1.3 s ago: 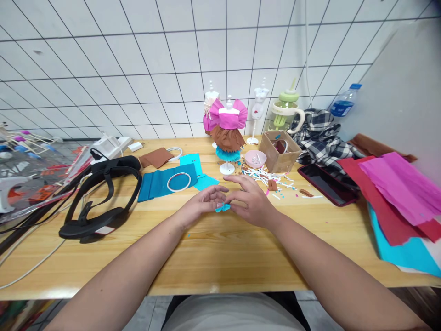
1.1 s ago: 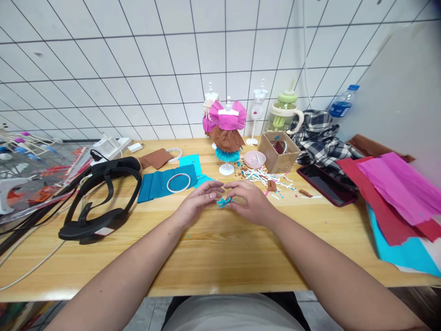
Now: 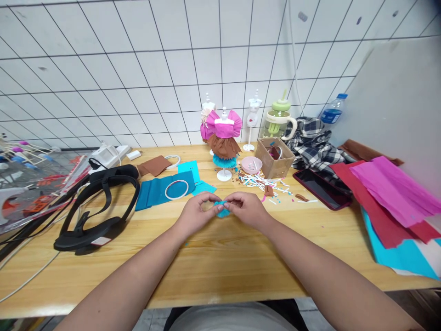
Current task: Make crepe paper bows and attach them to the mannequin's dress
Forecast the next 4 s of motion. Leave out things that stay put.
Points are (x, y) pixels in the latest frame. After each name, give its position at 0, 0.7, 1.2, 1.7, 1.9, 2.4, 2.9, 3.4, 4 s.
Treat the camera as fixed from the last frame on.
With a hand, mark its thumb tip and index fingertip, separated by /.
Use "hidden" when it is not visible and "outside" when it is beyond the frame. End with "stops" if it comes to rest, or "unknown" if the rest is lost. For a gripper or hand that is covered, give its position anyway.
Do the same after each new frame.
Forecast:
turquoise crepe paper bow: (223, 209) (223, 209) (221, 206) (218, 200) (219, 200) (236, 133) (232, 131) (233, 134) (233, 135)
mini mannequin in pink, brown and turquoise dress: (225, 144) (225, 144) (225, 144) (225, 144) (225, 144) (223, 147) (227, 153) stops
left hand: (224, 206)/(222, 202) (223, 204)/(219, 200) (226, 210)/(220, 211) (225, 205)/(218, 210) (224, 206)/(219, 209) (226, 174)/(217, 168) (224, 178)/(227, 179) stops
right hand: (225, 205)/(223, 204) (223, 209)/(223, 206) (226, 205)/(225, 195) (221, 201)/(223, 194) (222, 199)/(226, 197) (241, 129)/(244, 124) (236, 129)/(241, 122) (236, 132)/(242, 125) (235, 133)/(239, 122)

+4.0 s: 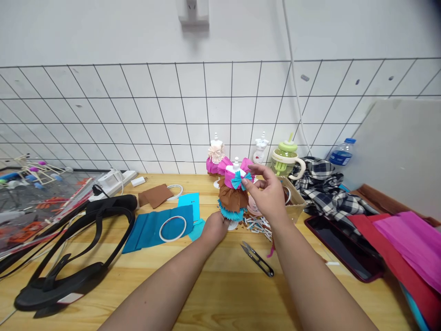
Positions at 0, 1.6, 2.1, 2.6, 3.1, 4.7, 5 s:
thin white tape roll: (172, 228) (172, 228) (172, 228) (173, 222) (170, 225) hidden (219, 249)
black thread snips: (258, 259) (258, 259) (258, 259) (254, 257) (256, 250) hidden (274, 271)
small turquoise crepe paper piece: (197, 230) (197, 230) (197, 230) (197, 230) (215, 251) (218, 270) (218, 270)
left hand: (228, 220)/(232, 221) (233, 220)/(229, 215) (169, 239)/(171, 235) (178, 225)/(177, 222) (214, 258)/(217, 250) unknown
right hand: (244, 180)/(248, 167) (250, 214)/(242, 204) (262, 245)/(262, 246) (259, 252)/(258, 254) (261, 247)/(259, 247) (237, 259)/(230, 249) (225, 259)/(230, 238)

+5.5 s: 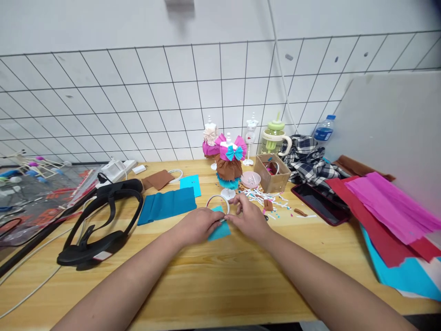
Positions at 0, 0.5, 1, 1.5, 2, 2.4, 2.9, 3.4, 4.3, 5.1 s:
thin white tape roll: (217, 208) (213, 211) (215, 212) (214, 211) (214, 210) (196, 194) (187, 201) stops
short white tape strip: hidden hidden hidden hidden hidden (220, 220) (220, 220) (219, 218) (226, 212) (225, 209)
left hand: (223, 222)/(224, 224) (218, 227)/(223, 225) (220, 228)/(223, 228) (217, 219)/(217, 223) (215, 218)/(216, 221) (195, 198)/(197, 204) (211, 210)/(215, 208) (223, 218)/(224, 222) (224, 219)/(229, 217) (223, 218)/(228, 216)
right hand: (228, 215)/(231, 203) (224, 219)/(225, 215) (226, 219)/(227, 215) (229, 214)/(226, 208) (229, 215)/(226, 219) (228, 213)/(225, 219) (225, 222)/(225, 223) (232, 214)/(230, 213) (226, 217)/(224, 217) (227, 217)/(223, 215)

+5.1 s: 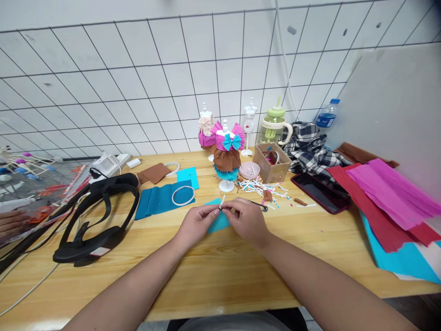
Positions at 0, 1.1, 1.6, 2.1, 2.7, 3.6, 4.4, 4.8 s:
short white tape strip: (223, 202) (221, 207) (221, 214) (229, 203) (227, 203) hidden hidden hidden
left hand: (221, 211)/(226, 209) (219, 211)/(225, 215) (220, 215)/(224, 220) (217, 212)/(223, 215) (210, 203)/(214, 207) (216, 213)/(219, 215) (213, 216)/(216, 220) (216, 226)/(222, 221)
right hand: (225, 210)/(220, 208) (223, 213)/(220, 212) (224, 214)/(223, 215) (231, 203)/(233, 206) (234, 202)/(234, 204) (219, 219)/(216, 210) (221, 219)/(221, 219) (229, 227)/(229, 227)

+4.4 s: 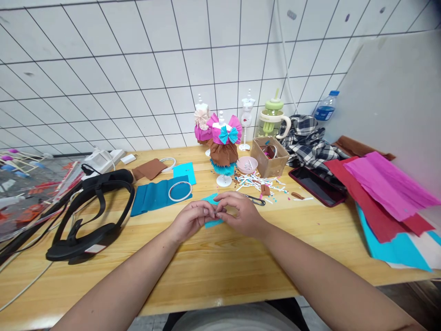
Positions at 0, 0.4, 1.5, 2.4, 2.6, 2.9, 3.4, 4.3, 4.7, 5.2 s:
left hand: (210, 211)/(213, 215) (212, 221)/(219, 216) (234, 228)/(237, 205) (216, 217)/(216, 215) (219, 223)/(219, 221) (215, 218)/(217, 220) stops
right hand: (218, 214)/(218, 214) (226, 222)/(226, 221) (248, 199)/(244, 199) (220, 220)/(220, 222) (223, 220)/(222, 219) (223, 217)/(223, 220) stops

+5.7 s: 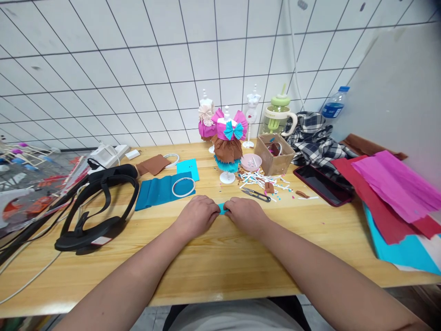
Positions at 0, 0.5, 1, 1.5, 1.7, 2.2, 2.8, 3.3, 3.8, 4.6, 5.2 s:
small turquoise crepe paper piece: (222, 209) (223, 210) (223, 212) (221, 213) (223, 212) (221, 212) (217, 201) (217, 199) (216, 198) (220, 197) (223, 197)
left hand: (219, 213)/(220, 215) (219, 212)/(220, 214) (218, 212)/(220, 214) (223, 216)/(226, 206) (222, 212)/(223, 213) (220, 213)/(222, 214) (213, 204)/(214, 206) (214, 204)/(215, 207) (214, 204)/(213, 206) (218, 202)/(217, 205) (219, 202)/(220, 204)
right hand: (228, 211)/(228, 213) (228, 211)/(228, 213) (229, 210)/(227, 212) (228, 212)/(227, 212) (228, 211)/(227, 212) (232, 207)/(231, 208) (242, 200)/(240, 197) (238, 197)/(239, 200) (240, 200)/(238, 197) (220, 202)/(221, 203) (220, 201)/(222, 204)

